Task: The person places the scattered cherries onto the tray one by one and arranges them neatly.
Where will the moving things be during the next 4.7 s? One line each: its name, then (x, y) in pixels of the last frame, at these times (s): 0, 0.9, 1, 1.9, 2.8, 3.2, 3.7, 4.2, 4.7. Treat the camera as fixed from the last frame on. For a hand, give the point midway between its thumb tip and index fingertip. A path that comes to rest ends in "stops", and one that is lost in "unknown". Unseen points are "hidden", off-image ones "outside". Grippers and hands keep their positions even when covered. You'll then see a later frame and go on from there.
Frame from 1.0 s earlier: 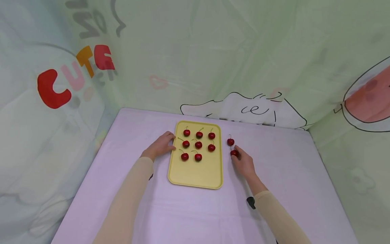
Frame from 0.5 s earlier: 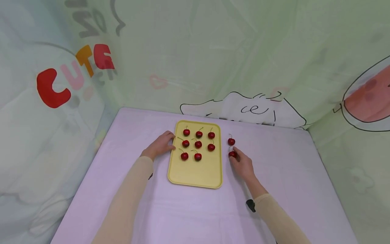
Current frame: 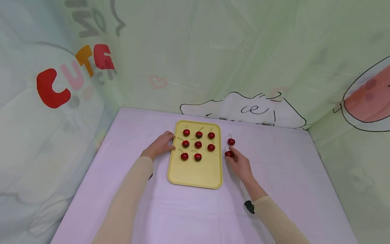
dark red cherry with stem: (229, 155) (217, 155) (215, 155) (210, 158) stops
right hand: (237, 151) (225, 152) (223, 153) (218, 156) (219, 157) (222, 156) (233, 148) (240, 142) (243, 139)

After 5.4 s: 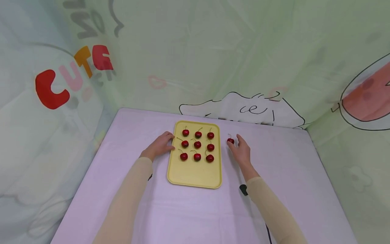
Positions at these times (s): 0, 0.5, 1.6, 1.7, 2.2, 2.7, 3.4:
dark red cherry with stem: (230, 142) (231, 142) (227, 140) (226, 140) (215, 144) (204, 155) (195, 170)
right hand: (242, 138) (240, 139) (236, 138) (234, 138) (223, 142) (212, 153) (203, 169)

